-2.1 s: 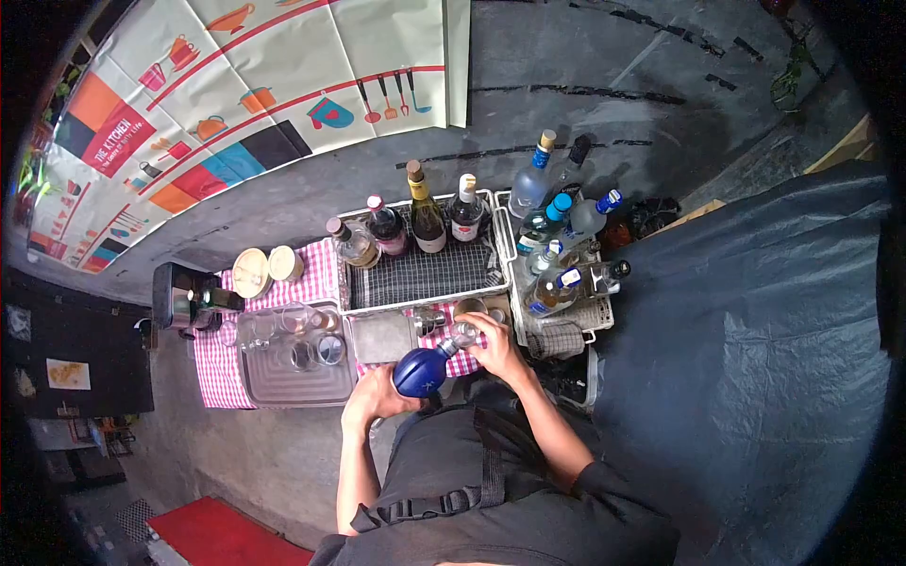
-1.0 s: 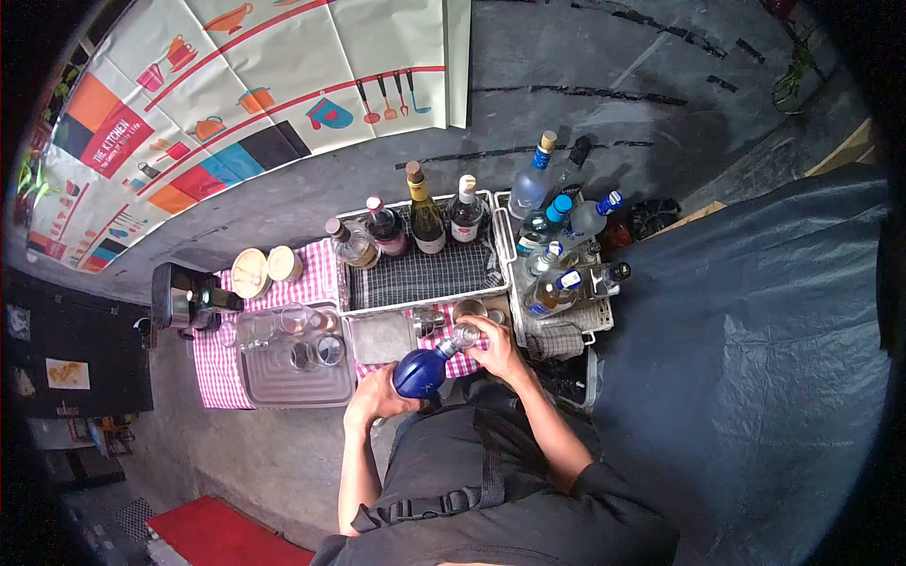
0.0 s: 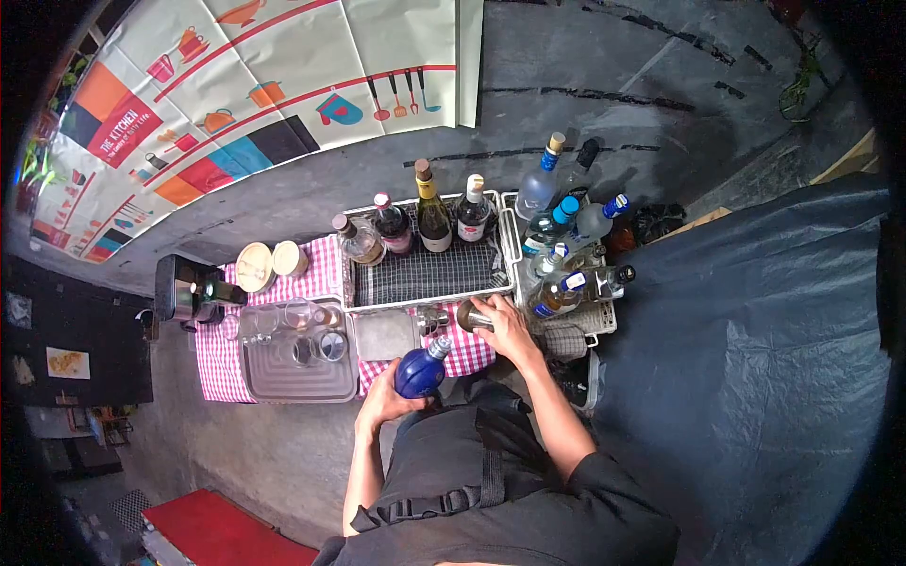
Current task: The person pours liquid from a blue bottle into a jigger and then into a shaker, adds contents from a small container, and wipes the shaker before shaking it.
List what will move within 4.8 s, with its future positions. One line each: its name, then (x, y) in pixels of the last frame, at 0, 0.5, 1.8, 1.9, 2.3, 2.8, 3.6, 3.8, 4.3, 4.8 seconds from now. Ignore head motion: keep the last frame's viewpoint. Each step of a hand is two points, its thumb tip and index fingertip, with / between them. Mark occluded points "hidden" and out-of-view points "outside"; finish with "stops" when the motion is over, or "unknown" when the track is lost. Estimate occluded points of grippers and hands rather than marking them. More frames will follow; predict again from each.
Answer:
right hand: (480, 332)/(474, 297) (465, 337)/(463, 309) (474, 342)/(461, 313) (473, 342)/(460, 313) (471, 343)/(459, 314) (468, 344)/(460, 314) (473, 332)/(474, 298) (472, 331)/(473, 298) (471, 344)/(463, 314) (470, 344)/(462, 317)

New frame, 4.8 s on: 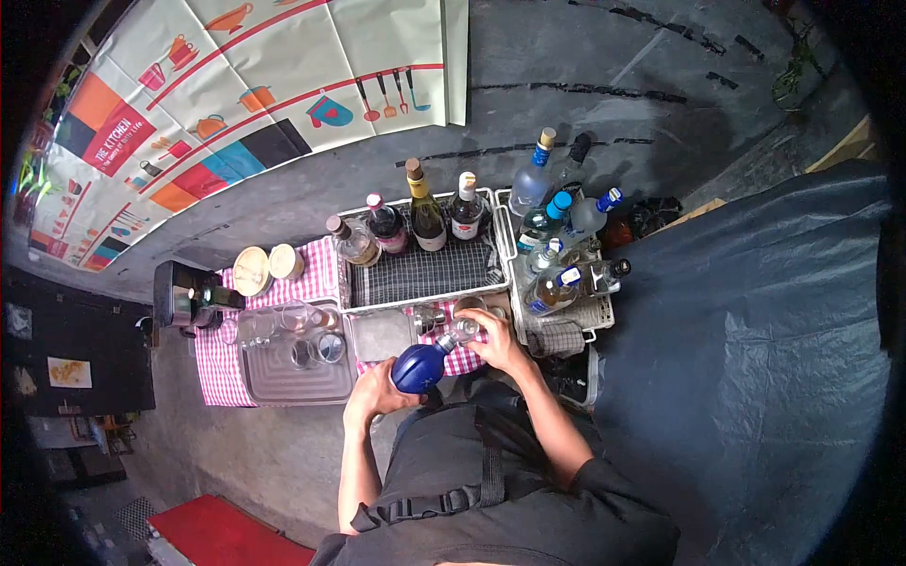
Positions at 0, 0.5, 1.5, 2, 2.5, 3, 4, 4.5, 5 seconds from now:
right hand: (466, 342)/(458, 315) (468, 343)/(457, 317) (460, 348)/(459, 314) (475, 328)/(473, 297) (465, 339)/(463, 306) (471, 344)/(459, 316) stops

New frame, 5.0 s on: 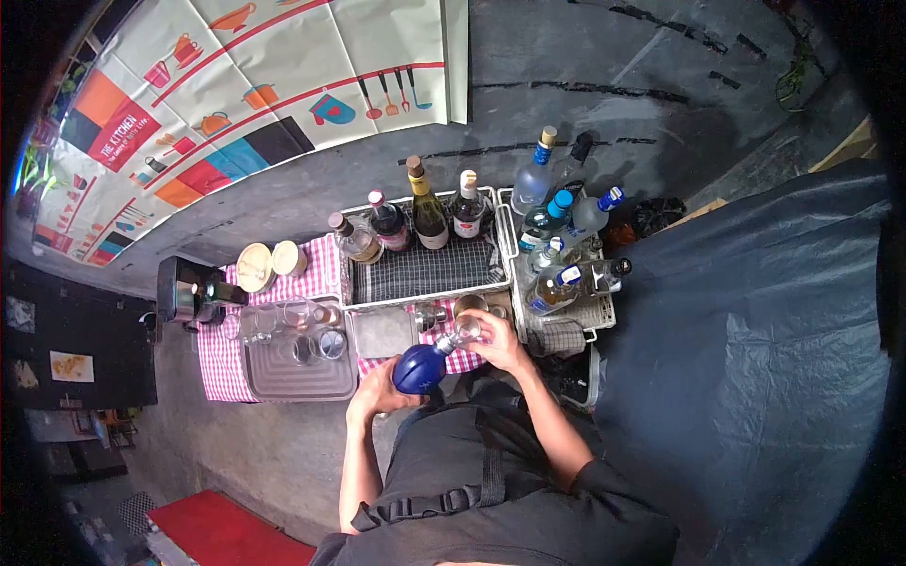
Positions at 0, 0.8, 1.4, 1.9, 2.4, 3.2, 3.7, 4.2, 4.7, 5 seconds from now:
small jigger measuring cup: (469, 330) (474, 314) (466, 323) (466, 325) (465, 328) (465, 329) (465, 331) (469, 325) (482, 314) (479, 315)
right hand: (463, 347)/(460, 314) (473, 325)/(469, 291) (467, 339)/(458, 307) (469, 338)/(458, 309) (470, 340)/(457, 312) (468, 342)/(456, 314) (469, 343)/(457, 315) (464, 343)/(462, 310) (482, 324)/(477, 295) (479, 326)/(472, 294)

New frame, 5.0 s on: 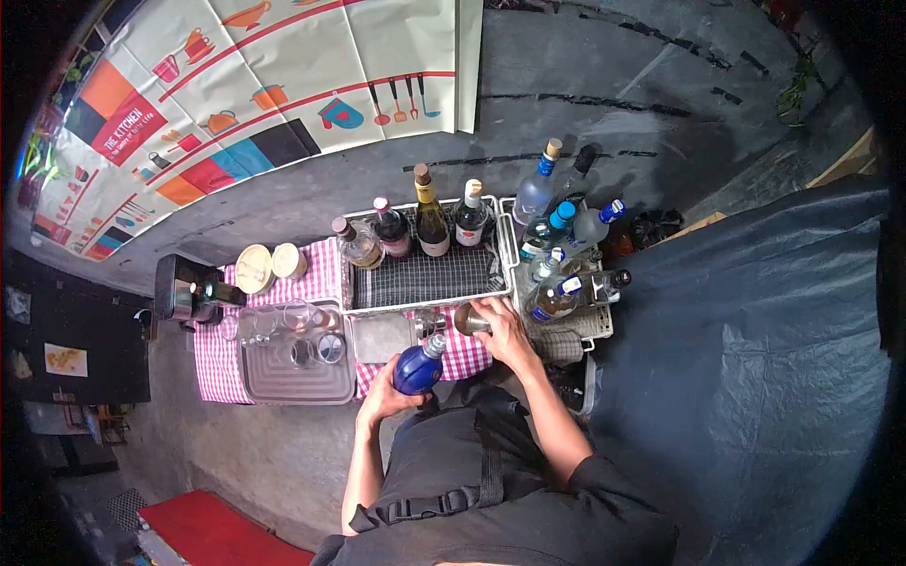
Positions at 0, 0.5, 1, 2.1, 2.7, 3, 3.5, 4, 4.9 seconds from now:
blue liquor bottle: (418, 369) (417, 364) (413, 366) (411, 367) (412, 369) (413, 369) (413, 367) (406, 361) (384, 344)
small jigger measuring cup: (480, 323) (467, 326) (465, 329) (462, 331) (463, 333) (463, 334) (466, 331) (486, 315) (478, 322)
left hand: (428, 400)/(415, 355) (423, 398)/(406, 359) (416, 399)/(399, 366) (412, 400)/(394, 370) (414, 402)/(395, 375) (413, 404)/(394, 375) (417, 401)/(403, 364) (423, 394)/(408, 347) (408, 368)/(398, 342)
right hand: (479, 334)/(473, 302) (461, 340)/(458, 310) (469, 343)/(458, 312) (465, 347)/(455, 316) (466, 348)/(456, 320) (467, 349)/(456, 320) (459, 349)/(458, 316) (480, 331)/(484, 298) (463, 332)/(470, 301)

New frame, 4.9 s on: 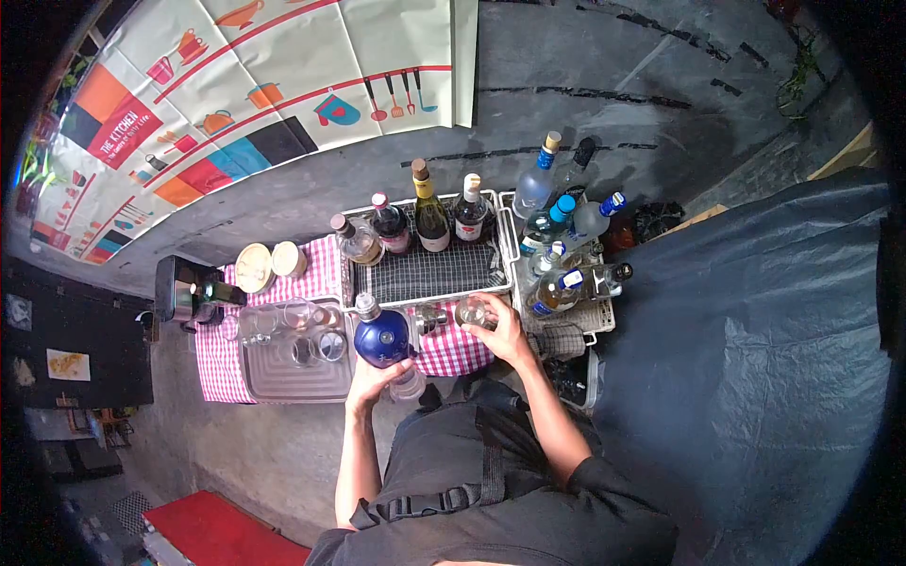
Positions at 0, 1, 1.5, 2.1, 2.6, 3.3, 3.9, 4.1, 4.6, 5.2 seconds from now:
blue liquor bottle: (385, 341) (414, 361) (415, 362) (414, 366) (415, 367) (416, 367) (409, 366) (405, 368) (406, 367) (398, 371)
small jigger measuring cup: (478, 317) (463, 318) (465, 321) (462, 328) (462, 330) (466, 329) (488, 311) (483, 318) (481, 315) (480, 302)
left hand: (409, 365)/(399, 338) (423, 393)/(406, 350) (419, 398)/(403, 361) (416, 400)/(399, 372) (414, 400)/(395, 375) (417, 401)/(406, 361) (425, 394)/(408, 352) (421, 397)/(401, 351) (423, 395)/(401, 352) (420, 390)/(391, 357)
right hand: (464, 327)/(470, 296) (460, 333)/(460, 302) (467, 333)/(462, 302) (468, 339)/(458, 310) (468, 343)/(457, 314) (462, 347)/(459, 315) (485, 324)/(489, 294) (483, 329)/(479, 297) (486, 327)/(475, 296) (476, 316)/(473, 277)

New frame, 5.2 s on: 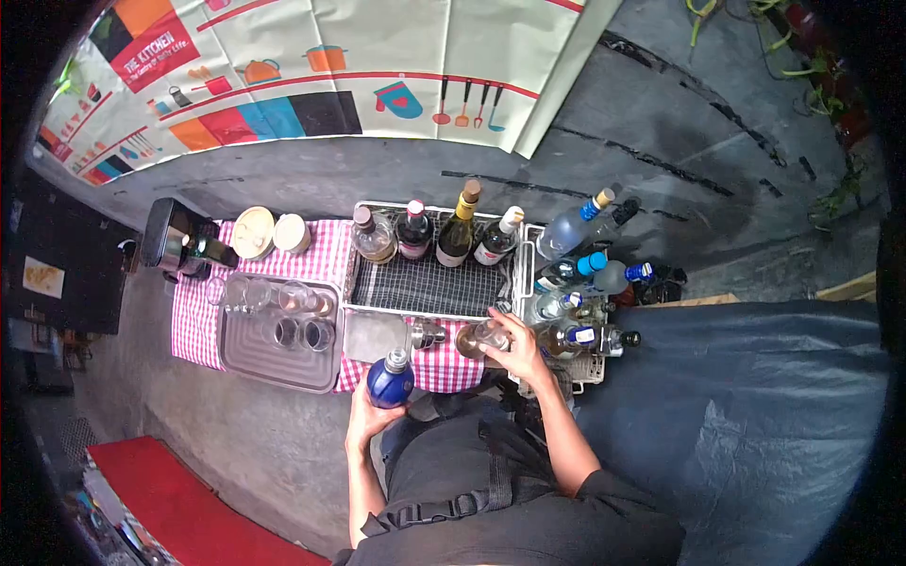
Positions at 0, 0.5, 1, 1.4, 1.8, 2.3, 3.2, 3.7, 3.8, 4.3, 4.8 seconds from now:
blue liquor bottle: (389, 383) (349, 400) (315, 399) (305, 390) (306, 389) (311, 385) (356, 380) (373, 382) (374, 383) (380, 401) (354, 416)
small jigger measuring cup: (491, 337) (389, 349) (376, 335) (377, 329) stops
silver bottle cap: (495, 353) (495, 353) (495, 353) (495, 353) (495, 353) (495, 353) (494, 363) (494, 369) (491, 381) (421, 402) (368, 422)
left hand: (409, 408)/(385, 368) (376, 416)/(346, 388) (334, 420)/(312, 383) (319, 414)/(305, 374) (319, 417)/(308, 375) (325, 414)/(314, 372) (370, 412)/(360, 367) (384, 412)/(372, 363) (387, 413)/(375, 366) (380, 430)/(385, 382) (347, 444)/(352, 397)
right hand: (481, 348)/(487, 308) (393, 361)/(383, 336) (372, 345)/(383, 322) (375, 338)/(384, 316) (370, 337)/(381, 313) (370, 364)/(383, 344) (485, 363)/(506, 338) (487, 378)/(505, 363) (477, 389)/(493, 375) (420, 419)/(419, 382) (380, 438)/(357, 402)

